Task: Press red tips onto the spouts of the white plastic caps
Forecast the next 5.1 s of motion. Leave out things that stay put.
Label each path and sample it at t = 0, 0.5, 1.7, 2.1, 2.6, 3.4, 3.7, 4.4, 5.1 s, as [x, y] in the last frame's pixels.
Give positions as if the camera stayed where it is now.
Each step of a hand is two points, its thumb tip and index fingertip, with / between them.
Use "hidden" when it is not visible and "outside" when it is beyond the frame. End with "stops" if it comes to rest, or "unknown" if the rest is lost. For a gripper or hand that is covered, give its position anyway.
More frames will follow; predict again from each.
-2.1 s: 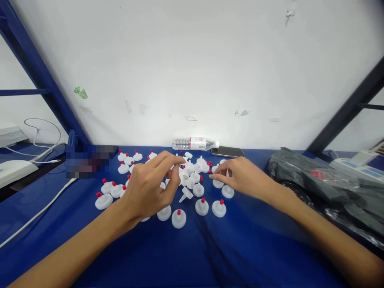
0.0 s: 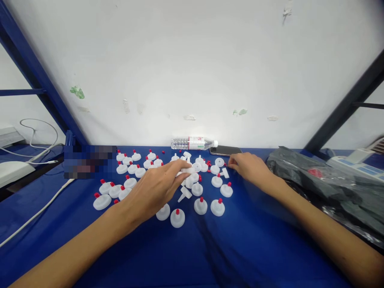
white spout cap with red tip: hidden hidden [239, 166] [237, 175] hidden hidden hidden hidden hidden
white plastic spout cap: [224, 173] [224, 173] [224, 173] [224, 173] [224, 174] [196, 179] [180, 163] [178, 167] [189, 175]
left hand: [187, 175]/[188, 169] [190, 182]/[197, 178] [180, 175]/[190, 172] [178, 174]/[190, 171] [178, 172]/[191, 167] [197, 190]/[202, 171] [183, 168]/[184, 155] [184, 170]/[186, 157] [194, 182]/[195, 164]
right hand: [231, 165]/[231, 167] [215, 152]/[211, 153] [239, 162]/[239, 162] [242, 173]/[242, 172] [228, 180]/[221, 172] [201, 184]/[195, 161] [204, 172]/[200, 174] [201, 173]/[200, 174] [199, 170]/[196, 171]

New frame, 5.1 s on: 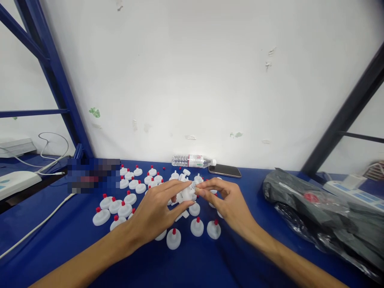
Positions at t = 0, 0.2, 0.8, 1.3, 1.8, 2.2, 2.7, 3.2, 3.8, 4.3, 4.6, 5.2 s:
white plastic spout cap: [188, 194] [189, 196] [211, 211] stops
white plastic spout cap: [184, 214] [184, 213] [184, 212] [183, 210] [182, 196] [182, 189] [192, 191] [192, 194] [200, 184] [226, 199] stops
small red tip: [196, 188] [196, 190] [205, 200] [212, 207] stops
small red tip: hidden hidden hidden hidden hidden [209, 182] [201, 187] [200, 189] [215, 191] [224, 193] [229, 194] [229, 194]
left hand: [192, 201]/[195, 184] [194, 205]/[196, 184] [186, 208]/[188, 208] [184, 213]/[183, 210] [188, 203]/[183, 203] [187, 195]/[188, 182] [190, 195]/[196, 184] [192, 201]/[197, 186] [190, 197]/[194, 181] [183, 198]/[191, 198] [184, 201]/[191, 201] [176, 205]/[196, 203]
right hand: [197, 190]/[195, 190] [196, 194]/[198, 193] [211, 209]/[213, 210] [209, 189]/[211, 194] [210, 189]/[208, 189] [211, 182]/[209, 183] [200, 189]/[201, 190] [200, 190]/[198, 190] [210, 183]/[208, 179] [226, 196]/[222, 195] [227, 174]/[226, 179] [227, 178]/[223, 181]

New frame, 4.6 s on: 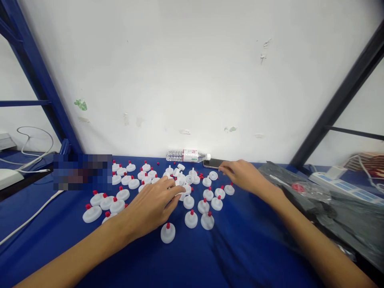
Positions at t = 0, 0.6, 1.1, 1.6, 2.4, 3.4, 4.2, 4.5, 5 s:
white plastic spout cap: hidden [182, 183] [180, 191] [171, 189] [186, 199] [235, 207] [231, 211] stops
white plastic spout cap: [207, 182] [207, 182] [207, 182] [207, 182] [207, 182] [207, 182] [207, 182] [207, 175] [179, 183]
small red tip: hidden hidden hidden [210, 161] [193, 192] hidden [235, 202] [235, 202] hidden
left hand: [177, 195]/[185, 195] [170, 199]/[190, 197] [181, 196]/[181, 199] [183, 184]/[183, 188] [193, 203]/[191, 183] [180, 193]/[190, 183] [179, 190]/[189, 181] [181, 189]/[188, 181] [181, 188]/[184, 173]
right hand: [221, 168]/[220, 173] [221, 171]/[217, 175] [219, 172]/[221, 174] [213, 164]/[212, 162] [191, 195]/[190, 193] [235, 200]/[234, 204] [209, 177]/[207, 176] [209, 173]/[207, 173] [200, 178]/[192, 178]

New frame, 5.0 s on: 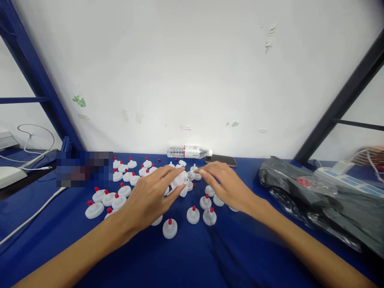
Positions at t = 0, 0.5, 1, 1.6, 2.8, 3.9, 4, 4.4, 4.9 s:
white plastic spout cap: [180, 179] [180, 183] [181, 184] [181, 185] [182, 185] [183, 187] [183, 188] [183, 190] [185, 193]
left hand: [182, 184]/[185, 169] [183, 187]/[185, 173] [183, 188]/[186, 175] [183, 190]/[186, 178] [184, 191]/[187, 179] [183, 196]/[190, 174] [183, 196]/[190, 175] [183, 198]/[191, 175] [190, 203]/[194, 178]
right hand: [201, 174]/[194, 174] [198, 186]/[197, 194] [198, 189]/[194, 195] [197, 190]/[201, 200] [202, 199]/[200, 200] [197, 187]/[195, 186] [195, 190]/[192, 188] [196, 188]/[192, 188] [195, 191]/[191, 191]

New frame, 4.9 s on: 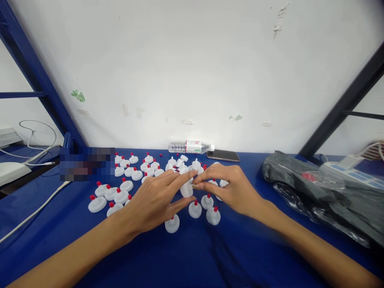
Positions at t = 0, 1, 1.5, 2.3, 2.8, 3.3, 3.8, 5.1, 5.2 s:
white plastic spout cap: [187, 188] [192, 189] [235, 162] hidden hidden hidden hidden hidden hidden
white plastic spout cap: [217, 166] [217, 166] [217, 166] [217, 166] [220, 166] [216, 166] [223, 168] [175, 172] [177, 172]
left hand: [192, 198]/[196, 173] [196, 201]/[198, 170] [181, 183]/[190, 169] [178, 180]/[184, 178] [165, 172]/[169, 174] unknown
right hand: [197, 185]/[193, 186] [198, 181]/[200, 182] [240, 157]/[247, 162] [218, 162]/[215, 160] [217, 166]/[215, 165] [214, 167]/[210, 163] [221, 167]/[215, 166] [218, 158]/[213, 157] [216, 163]/[210, 162]

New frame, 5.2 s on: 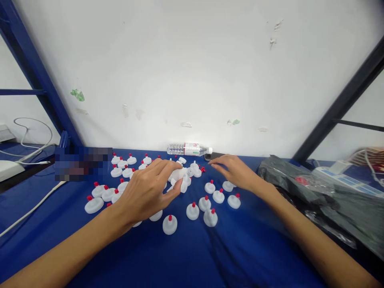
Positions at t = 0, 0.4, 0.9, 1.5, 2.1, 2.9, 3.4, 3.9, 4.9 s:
white plastic spout cap: [177, 174] [179, 179] [180, 179] [184, 181] [184, 183] [184, 183] [185, 185] [214, 162] [220, 178]
left hand: [178, 177]/[180, 170] [180, 180]/[185, 169] [180, 182]/[185, 171] [183, 186]/[188, 177] [184, 189]/[191, 178] [184, 189]/[192, 178] [186, 191]/[193, 179] [178, 180]/[186, 171] [183, 190]/[189, 189]
right hand: [214, 165]/[208, 164] [209, 175]/[201, 173] [207, 177]/[206, 179] [197, 179]/[197, 177] [194, 182]/[195, 182] [195, 180]/[193, 177] [195, 182]/[192, 183] [220, 162]/[219, 165] [224, 171]/[224, 180]

